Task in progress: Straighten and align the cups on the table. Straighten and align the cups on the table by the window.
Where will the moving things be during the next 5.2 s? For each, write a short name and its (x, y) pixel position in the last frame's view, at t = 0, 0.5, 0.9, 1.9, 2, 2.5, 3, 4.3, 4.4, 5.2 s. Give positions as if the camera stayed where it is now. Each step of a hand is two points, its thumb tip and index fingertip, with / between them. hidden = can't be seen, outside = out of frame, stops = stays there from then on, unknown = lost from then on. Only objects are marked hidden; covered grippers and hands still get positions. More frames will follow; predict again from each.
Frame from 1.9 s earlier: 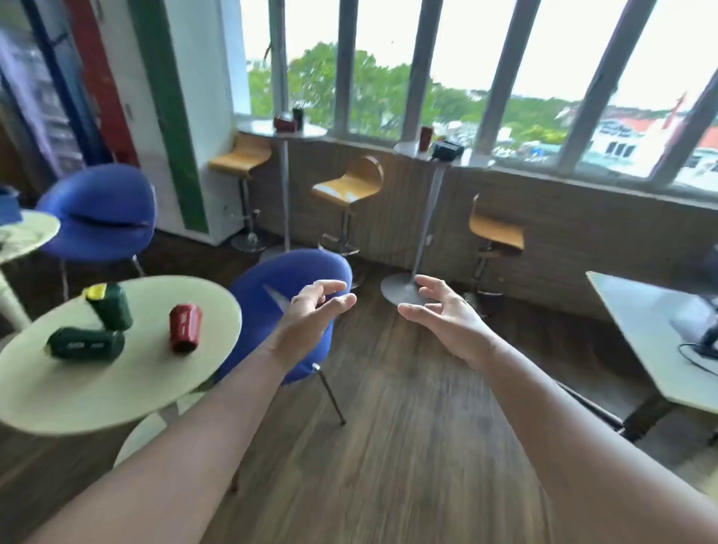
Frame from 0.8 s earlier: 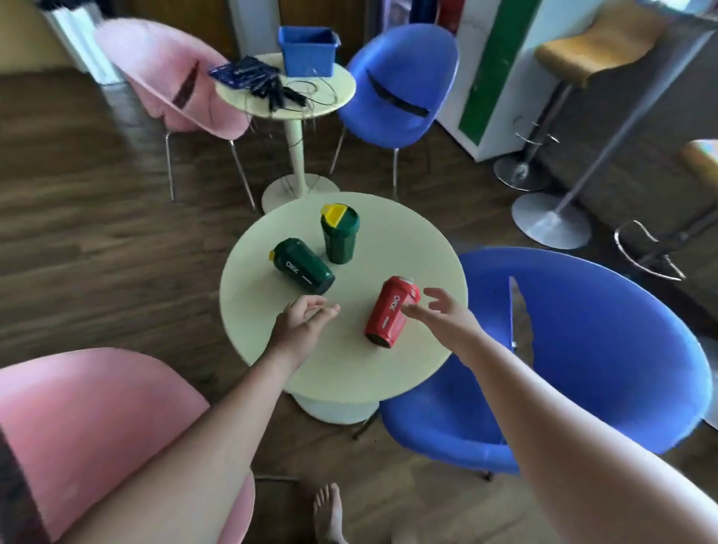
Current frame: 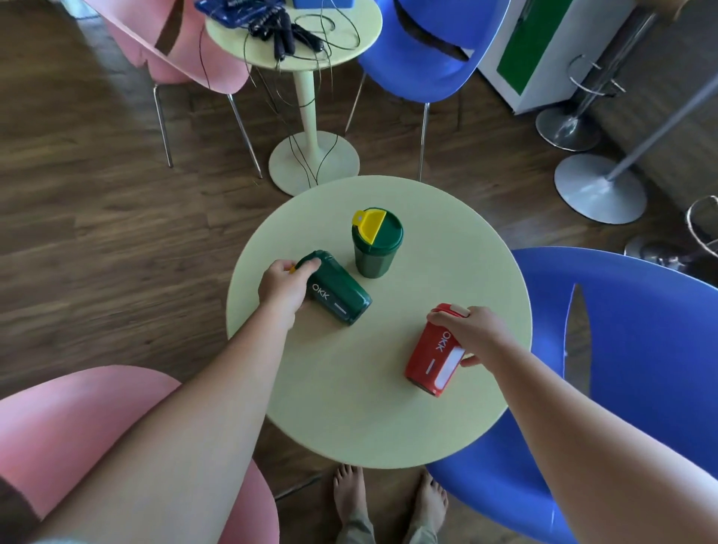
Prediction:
green cup with yellow lid flap: (333, 287) (352, 284) (358, 282) (363, 284) (362, 282) (360, 284) (360, 284) hidden hidden hidden
red cup with white lid flap: (439, 350) (438, 355) (423, 295) (416, 274) (415, 273) (416, 272) (414, 272) hidden hidden hidden
left hand: (318, 256)/(303, 267) (369, 306)/(347, 292) (374, 295)/(350, 284) (384, 295)/(352, 280) (382, 284)/(348, 267) (377, 235)/(363, 209) (383, 223)/(370, 198) unknown
right hand: (431, 321)/(452, 330) (430, 325)/(457, 334) (424, 321)/(436, 245) (418, 293)/(426, 231) (420, 293)/(426, 230) (411, 291)/(429, 246) (409, 290)/(432, 236) unknown

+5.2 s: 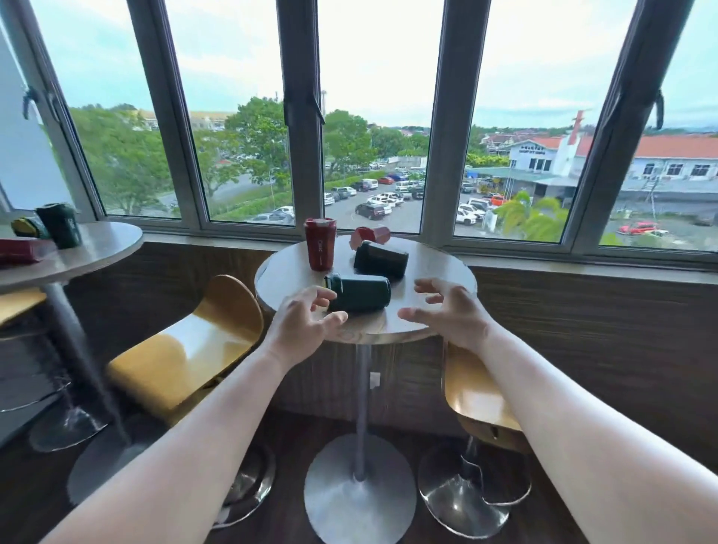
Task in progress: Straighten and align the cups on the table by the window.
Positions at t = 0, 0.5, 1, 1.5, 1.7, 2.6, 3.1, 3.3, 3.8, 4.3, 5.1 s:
green cup with yellow lid flap: (358, 293) (358, 293) (357, 290) (353, 259) stops
red cup with white lid flap: (321, 243) (321, 243) (321, 243) (321, 243) (321, 243) (322, 245) (320, 246) (321, 245) (342, 234) (348, 236) (356, 237)
left hand: (342, 310)/(334, 295) (345, 298)/(335, 264) (345, 299)/(340, 264) (368, 247)/(355, 224) (367, 249)/(352, 226) (330, 230)/(318, 220) (326, 224)/(315, 220) (329, 225)/(316, 220) (350, 227)/(342, 221) (351, 215)/(334, 229) (353, 218)/(354, 223)
right hand: (399, 310)/(413, 280) (377, 253)/(384, 237) (369, 255)/(376, 240) (374, 257)/(379, 244) (375, 257)/(379, 246) (375, 260)/(394, 237) (379, 264)/(391, 252) (378, 270)/(392, 253) (395, 217)/(398, 216) (392, 230)/(387, 223) (385, 229)/(396, 225)

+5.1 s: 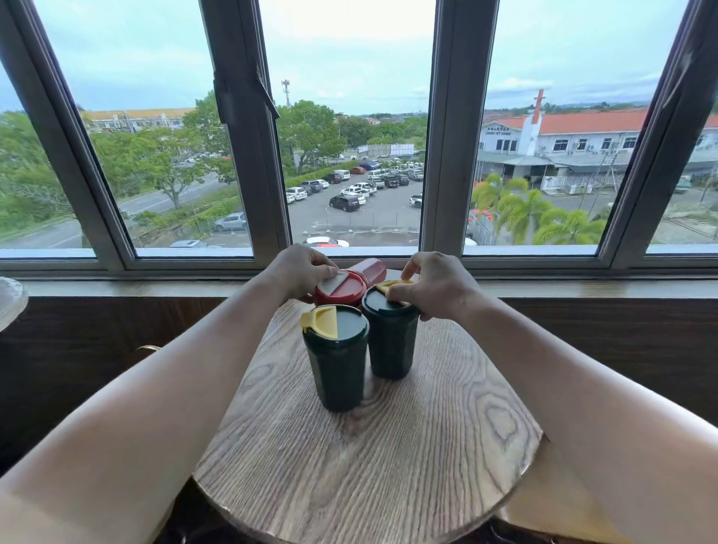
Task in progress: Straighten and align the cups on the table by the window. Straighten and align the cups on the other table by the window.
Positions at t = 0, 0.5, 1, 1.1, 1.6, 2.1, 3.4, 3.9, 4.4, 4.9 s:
red cup with white lid flap: (368, 273) (368, 273) (368, 273) (368, 273) (368, 273) (358, 281) (376, 291) (377, 292) (383, 290) hidden
left hand: (334, 271)/(334, 276) (335, 285)/(327, 278) (365, 335)/(326, 307) (372, 331)/(325, 307) (344, 316)/(323, 311) (346, 323)/(325, 312) (350, 323)/(327, 309) (351, 320)/(324, 312) (336, 294)/(314, 291) (113, 287)/(126, 287)
right hand: (389, 294)/(406, 282) (391, 294)/(405, 291) (388, 294)/(401, 301) (389, 296)/(404, 302) (382, 259)/(381, 252) (377, 301)/(334, 271) (373, 253)/(367, 259) (383, 262)/(385, 269) (374, 259)/(377, 265) (212, 275)/(209, 254)

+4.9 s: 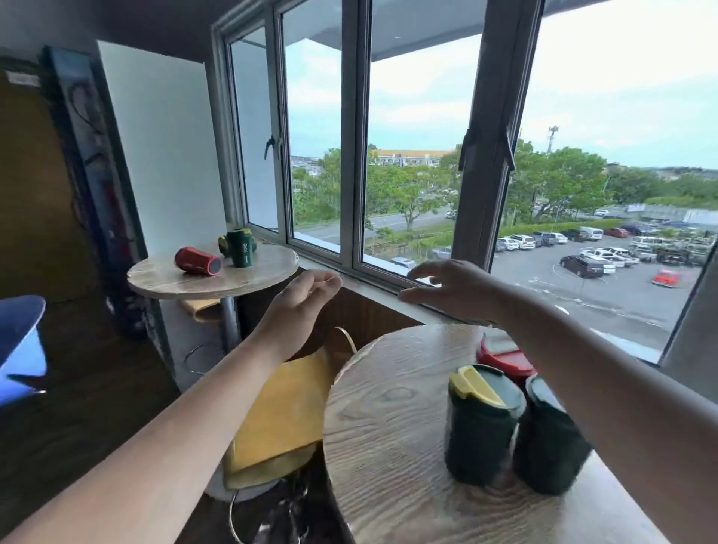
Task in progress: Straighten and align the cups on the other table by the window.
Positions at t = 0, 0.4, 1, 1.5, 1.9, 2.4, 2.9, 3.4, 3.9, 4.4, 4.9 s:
red cup with white lid flap: (197, 262) (197, 262) (197, 262) (197, 262) (197, 262) (198, 257) (212, 245) stops
left hand: (326, 278)/(336, 281) (196, 266)/(215, 272) (172, 248)/(176, 250) (180, 237)/(182, 235) (181, 249)/(194, 242) (179, 246)/(194, 240) (214, 233)/(214, 226) (211, 226)/(217, 227) (223, 241)/(227, 242) (233, 214)/(228, 223) (239, 217)/(235, 227)
right hand: (391, 293)/(398, 276) (245, 280)/(259, 272) (222, 250)/(234, 247) (228, 233)/(240, 228) (223, 235)/(234, 230) (232, 236)/(234, 231) (232, 238)/(234, 231) (229, 238)/(234, 229) (227, 241)/(234, 228) (225, 234)/(237, 221) (227, 236)/(240, 222)

